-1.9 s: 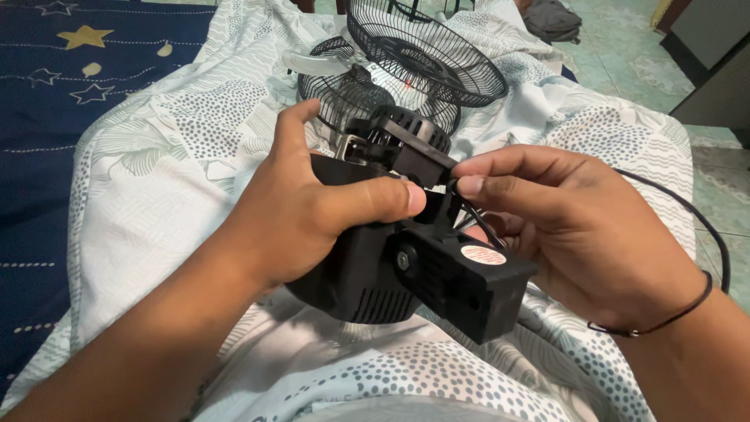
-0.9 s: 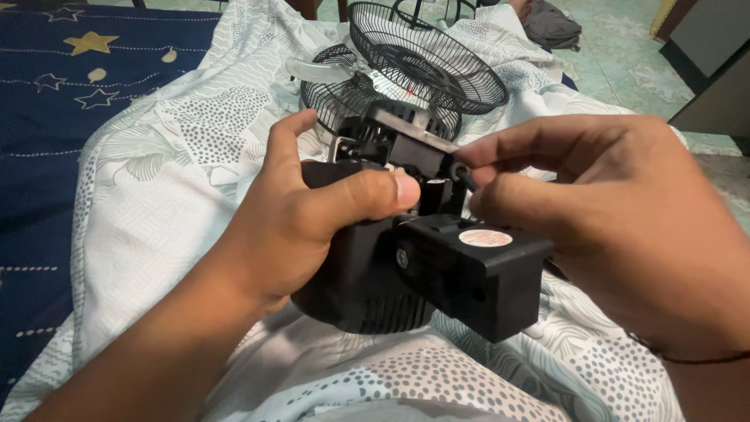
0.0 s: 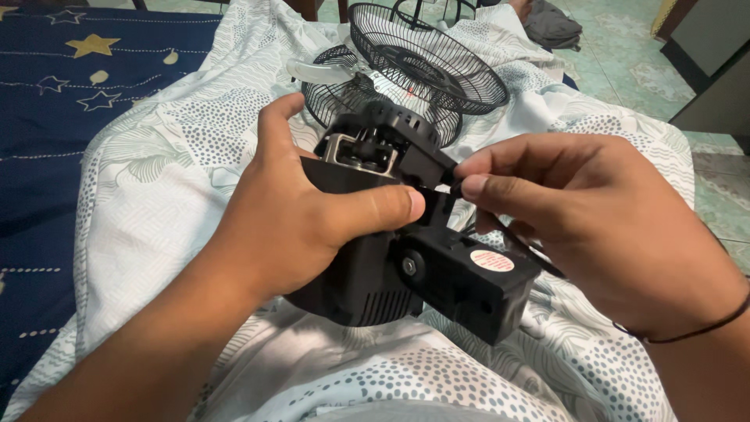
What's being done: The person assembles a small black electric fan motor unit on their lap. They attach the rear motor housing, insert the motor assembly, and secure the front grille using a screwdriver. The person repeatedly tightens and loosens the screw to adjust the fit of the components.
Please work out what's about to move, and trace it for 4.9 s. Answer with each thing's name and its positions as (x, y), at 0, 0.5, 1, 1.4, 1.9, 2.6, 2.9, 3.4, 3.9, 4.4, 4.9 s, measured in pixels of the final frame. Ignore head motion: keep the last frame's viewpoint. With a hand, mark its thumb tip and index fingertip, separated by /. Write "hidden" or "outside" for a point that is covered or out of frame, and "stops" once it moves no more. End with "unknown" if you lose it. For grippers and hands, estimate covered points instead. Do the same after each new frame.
black fan motor unit with cord: (375, 229) (374, 240) (377, 231) (379, 237) (379, 241) (406, 274) (404, 281) (404, 274) (404, 284) (408, 286) (410, 291)
left hand: (403, 206)/(294, 110) (406, 222)/(294, 111) (404, 198)/(300, 115) (412, 201)/(303, 113) (391, 204)/(320, 150) (410, 258)/(384, 163) (419, 269)/(388, 160) (412, 267)/(377, 166) (403, 256)/(391, 199) (406, 266)/(388, 194) (418, 272)/(406, 200)
right hand: (480, 180)/(466, 178) (461, 197)/(455, 191) (465, 183)/(458, 179) (478, 199)/(462, 189) (500, 230)/(451, 212) (468, 251)/(424, 170) (474, 250)/(413, 168) (460, 235)/(412, 194) (442, 182)/(407, 226) (438, 195)/(414, 195) (442, 206)/(410, 208)

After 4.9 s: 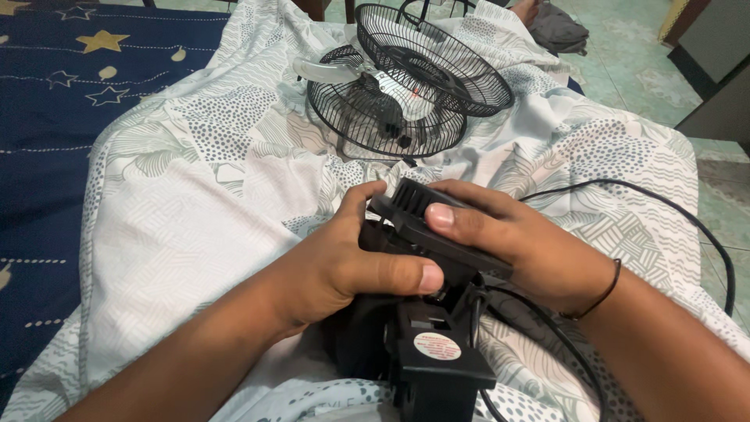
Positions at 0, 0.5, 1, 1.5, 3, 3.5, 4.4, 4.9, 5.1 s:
black fan motor unit with cord: (416, 293) (414, 261) (421, 246) (445, 213) (389, 295) (382, 299) (368, 301) (362, 307) (364, 310)
left hand: (425, 275)/(412, 201) (445, 286)/(388, 137) (445, 307)/(352, 86) (430, 298)/(362, 22) (409, 261)/(393, 246) (353, 248)/(376, 238) (353, 249)/(370, 243) (349, 253)/(368, 251) (349, 246)/(360, 262)
right hand: (448, 208)/(416, 209) (486, 210)/(424, 151) (457, 219)/(418, 133) (468, 171)/(453, 63) (411, 204)/(388, 232) (410, 206)/(385, 232) (433, 269)/(424, 255) (431, 280)/(419, 261) (423, 297)/(421, 273)

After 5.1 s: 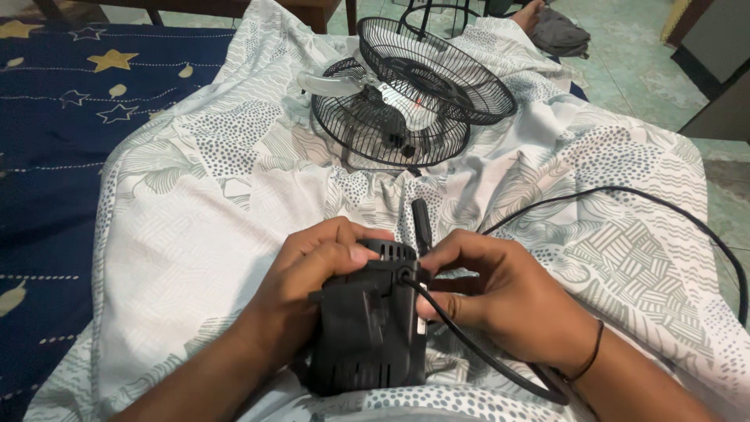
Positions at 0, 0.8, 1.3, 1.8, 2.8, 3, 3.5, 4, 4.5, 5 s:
black fan motor unit with cord: (370, 319) (354, 328) (356, 340) (340, 299) (410, 251) (411, 248) (406, 254) (406, 234) (414, 228) (413, 198)
left hand: (354, 256)/(365, 271) (361, 249)/(325, 266) (411, 264)/(377, 279) (320, 207)/(346, 215) (348, 244)/(391, 179) (406, 252)/(389, 188) (392, 243)/(398, 217) (384, 241)/(394, 183) (412, 276)/(416, 184) (406, 253)/(384, 152)
right hand: (428, 305)/(426, 281) (400, 339)/(403, 282) (404, 354)/(399, 282) (381, 325)/(368, 283) (463, 268)/(400, 226) (461, 246)/(401, 223) (432, 252)/(399, 223) (464, 265)/(414, 205) (444, 284)/(449, 170) (426, 271)/(460, 141)

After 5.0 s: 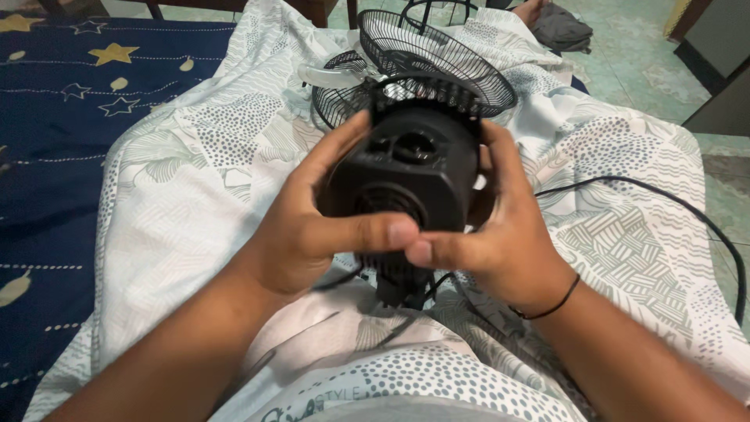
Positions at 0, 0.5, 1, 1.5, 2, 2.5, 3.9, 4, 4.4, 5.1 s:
black fan motor unit with cord: (405, 176) (370, 166) (379, 198) (384, 202) (385, 202) (367, 201) (380, 213) (374, 210) (369, 214) (384, 224)
left hand: (396, 224)/(378, 132) (315, 111)/(375, 126) (334, 135)/(398, 158) (357, 182)/(394, 196) (355, 179)/(391, 194) (339, 178)/(385, 182) (360, 186)/(386, 196) (352, 184)/(380, 195) (348, 190)/(360, 197) (405, 243)/(381, 170)
right hand: (416, 245)/(453, 123) (407, 189)/(458, 123) (401, 215)/(368, 221) (403, 208)/(384, 224) (407, 205)/(386, 227) (409, 206)/(423, 158) (408, 254)/(404, 238) (408, 252)/(408, 250) (430, 187)/(429, 188) (421, 200)/(417, 195)

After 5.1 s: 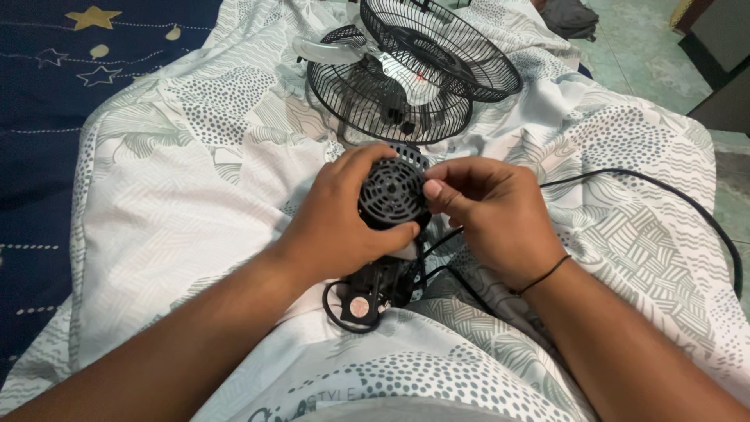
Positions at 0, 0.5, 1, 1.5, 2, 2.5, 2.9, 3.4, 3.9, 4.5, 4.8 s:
black fan motor unit with cord: (389, 211) (387, 209) (391, 204) (390, 207) (391, 205) (392, 208) (390, 205) (395, 203) (407, 211) (344, 177) (353, 183)
black-handled screwdriver: hidden hidden hidden hidden hidden hidden hidden (521, 158) (541, 155) (463, 135) (467, 134)
left hand: (410, 232)/(388, 153) (409, 232)/(388, 153) (408, 231)/(388, 148) (408, 232)/(389, 150) (407, 231)/(388, 150) (415, 228)/(388, 152) (393, 224)/(358, 141) (416, 235)/(408, 160) (431, 243)/(419, 163) (367, 202)/(340, 131) (379, 212)/(350, 138)
right hand: (429, 186)/(425, 181) (421, 198)/(420, 189) (420, 196)/(415, 189) (418, 200)/(412, 187) (421, 198)/(423, 191) (458, 194)/(454, 198) (416, 234)/(431, 217) (516, 150)/(531, 140) (540, 149)/(622, 94) (473, 124)/(517, 98) (477, 126)/(518, 100)

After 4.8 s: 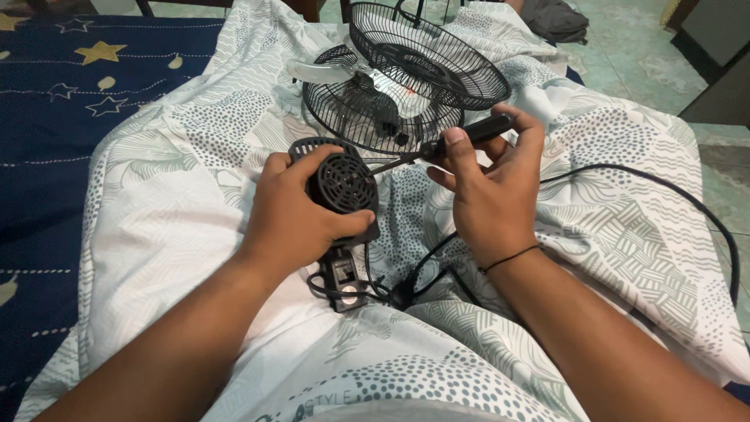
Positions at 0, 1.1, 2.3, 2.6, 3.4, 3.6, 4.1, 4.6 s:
black fan motor unit with cord: (341, 196) (357, 210) (364, 213) stops
black-handled screwdriver: (448, 143) (487, 134) (322, 136) (328, 129) (356, 123) (367, 123) (360, 129) (378, 134)
left hand: (367, 222)/(337, 153) (382, 239)/(362, 169) (312, 119)/(303, 83) (328, 115)/(319, 66) (362, 115)/(361, 42) (377, 110)/(386, 35) (382, 111)/(371, 39) (383, 122)/(369, 77)
right hand: (455, 135)/(493, 108) (505, 114)/(536, 109) (398, 231)/(400, 179) (390, 240)/(396, 180) (390, 239)/(394, 180) (391, 240)/(393, 181) (373, 240)/(397, 182) (371, 240)/(394, 182)

